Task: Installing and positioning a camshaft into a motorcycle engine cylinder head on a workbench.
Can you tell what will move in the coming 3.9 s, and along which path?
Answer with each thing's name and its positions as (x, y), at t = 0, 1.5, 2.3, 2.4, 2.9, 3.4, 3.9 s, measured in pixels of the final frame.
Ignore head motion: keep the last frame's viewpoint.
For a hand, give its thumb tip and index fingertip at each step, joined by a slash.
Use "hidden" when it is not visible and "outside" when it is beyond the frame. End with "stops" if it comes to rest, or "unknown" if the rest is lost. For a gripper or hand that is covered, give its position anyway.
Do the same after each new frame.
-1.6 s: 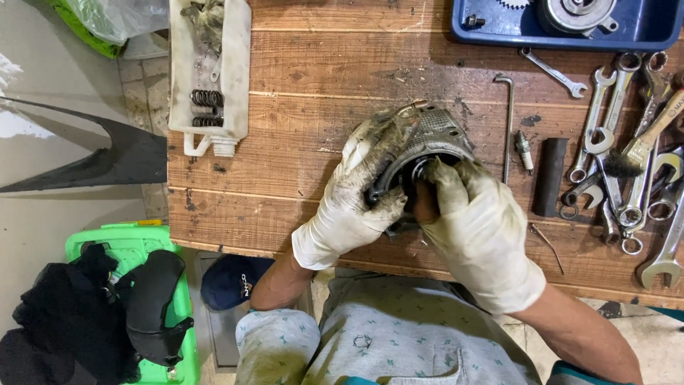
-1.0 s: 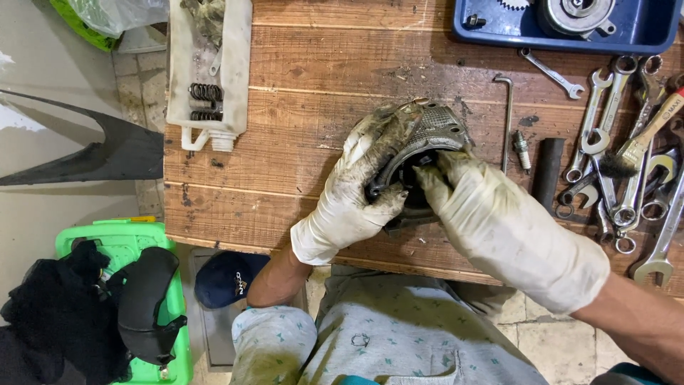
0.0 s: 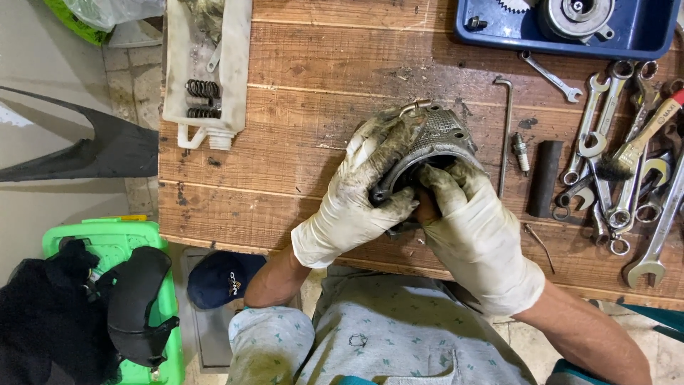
left hand: (415, 187)/(411, 129) (424, 176)/(426, 131) (406, 170)/(410, 122) (404, 172)/(409, 121) (409, 168)/(412, 122) (402, 170)/(409, 123) (421, 168)/(425, 114)
right hand: (425, 187)/(427, 167) (447, 169)/(466, 115) (423, 181)/(433, 149) (421, 183)/(429, 149) (427, 181)/(432, 151) (457, 166)/(451, 165) (461, 172)/(440, 179)

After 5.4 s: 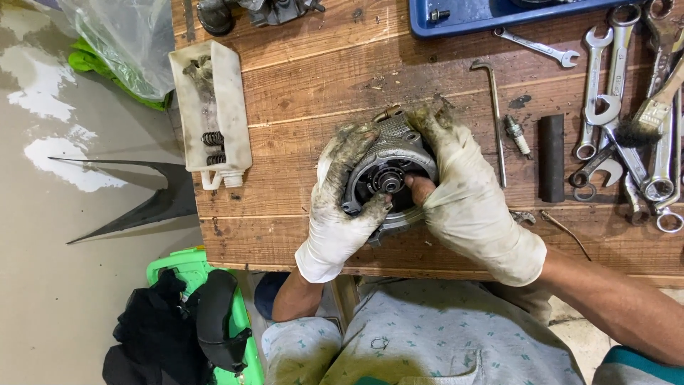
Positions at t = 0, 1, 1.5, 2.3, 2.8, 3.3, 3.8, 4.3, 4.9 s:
grey metal cylinder head: (391, 169) (403, 165) (396, 164) (400, 165) (402, 163) (388, 164) (387, 162) (384, 163) (373, 163)
camshaft with ball bearing: (390, 184) (399, 184) (395, 184) (398, 186) (394, 181) (389, 184) (383, 187) (377, 190) (373, 184)
left hand: (389, 191)/(364, 140) (402, 190)/(388, 177) (379, 197)/(379, 177) (379, 192)/(380, 182) (376, 189)/(377, 179) (375, 204)/(369, 188) (374, 200)/(371, 179) (365, 191)/(365, 180) (362, 183)/(359, 162)
right hand: (412, 179)/(416, 112) (414, 188)/(421, 114) (414, 187)/(421, 115) (417, 184)/(422, 118) (416, 172)/(436, 129) (396, 196)/(385, 181) (391, 201)/(392, 182) (423, 178)/(382, 163) (409, 148)/(399, 148)

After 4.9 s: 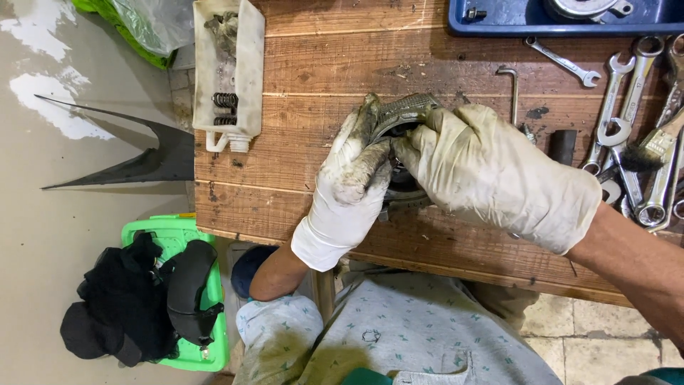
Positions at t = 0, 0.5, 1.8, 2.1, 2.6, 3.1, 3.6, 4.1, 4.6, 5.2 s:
grey metal cylinder head: (402, 141) (399, 141) (390, 145) (391, 145) (395, 144) (400, 147) (401, 153) (403, 155) (398, 159) (386, 136)
camshaft with ball bearing: (398, 163) (395, 162) (388, 156) (390, 156) (390, 155) (394, 160) (395, 165) (399, 164) (400, 153) (389, 128)
left hand: (387, 159)/(390, 137) (379, 160)/(389, 141) (381, 179)/(364, 121) (379, 177)/(362, 121) (379, 175)/(361, 123) (383, 178)/(366, 126) (386, 182)/(367, 131) (390, 190)/(368, 136) (354, 181)/(327, 136) (370, 187)/(350, 126)
right hand: (440, 132)/(430, 130) (432, 134)/(414, 118) (412, 149)/(409, 153) (416, 151)/(412, 154) (434, 156)/(412, 154) (415, 168)/(409, 153) (410, 175)/(406, 148) (410, 171)/(407, 151) (402, 165)/(409, 144) (398, 135)/(407, 120)

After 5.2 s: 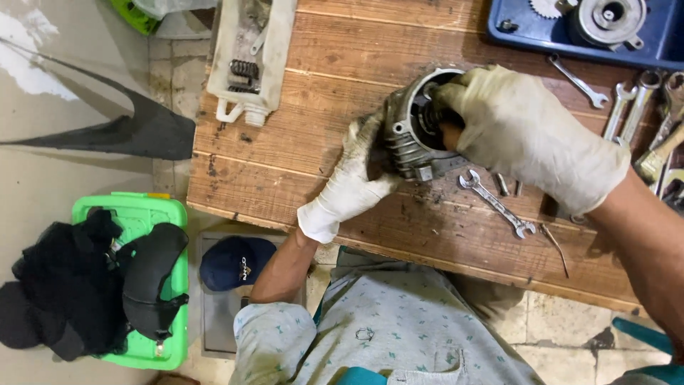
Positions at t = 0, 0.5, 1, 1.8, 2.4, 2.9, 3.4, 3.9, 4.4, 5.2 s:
grey metal cylinder head: (425, 124) (425, 128) (421, 127) (437, 138) (449, 161) (442, 161) (448, 161) (446, 161) (450, 162) (444, 157)
camshaft with ball bearing: (432, 115) (432, 116) (431, 113) (447, 130) hidden hidden hidden hidden hidden (447, 168)
left hand: (396, 175)/(388, 110) (425, 179)/(392, 114) (413, 144)/(378, 117) (383, 159)/(384, 111) (414, 124)/(421, 82) (424, 124)/(441, 91) (445, 154)/(449, 90) (444, 153)/(448, 94) (449, 150)/(456, 93) (446, 134)/(453, 95)
right hand: (441, 123)/(451, 110) (451, 113)/(454, 118) (444, 122)/(453, 108) (458, 145)/(463, 127) (471, 214)/(472, 169) (464, 183)/(462, 167) (458, 179)/(462, 168) (458, 175)/(464, 165) (473, 188)/(469, 172) (461, 186)/(455, 155)

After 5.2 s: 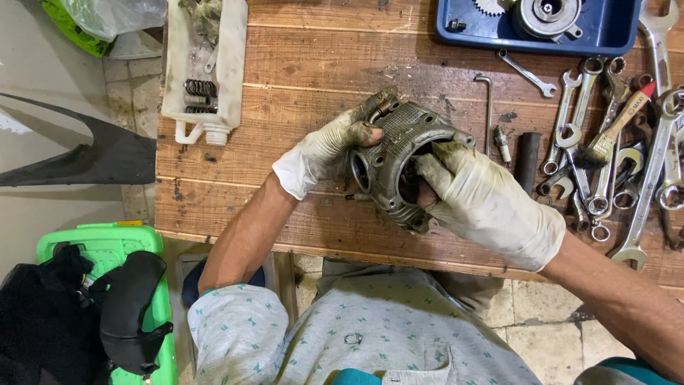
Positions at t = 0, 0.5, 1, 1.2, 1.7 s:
grey metal cylinder head: (408, 163) (384, 132) (401, 116) (403, 119) (402, 129)
camshaft with ball bearing: (413, 173) (380, 124) (391, 109) (395, 110) (396, 117)
left hand: (406, 140)/(411, 100) (350, 100)/(360, 87) (387, 132)/(381, 90) (392, 131)/(380, 96) (388, 125)/(383, 100)
right hand: (429, 189)/(418, 159) (396, 132)/(386, 107) (428, 74)/(420, 63) (419, 107)/(409, 94) (416, 123)/(395, 109)

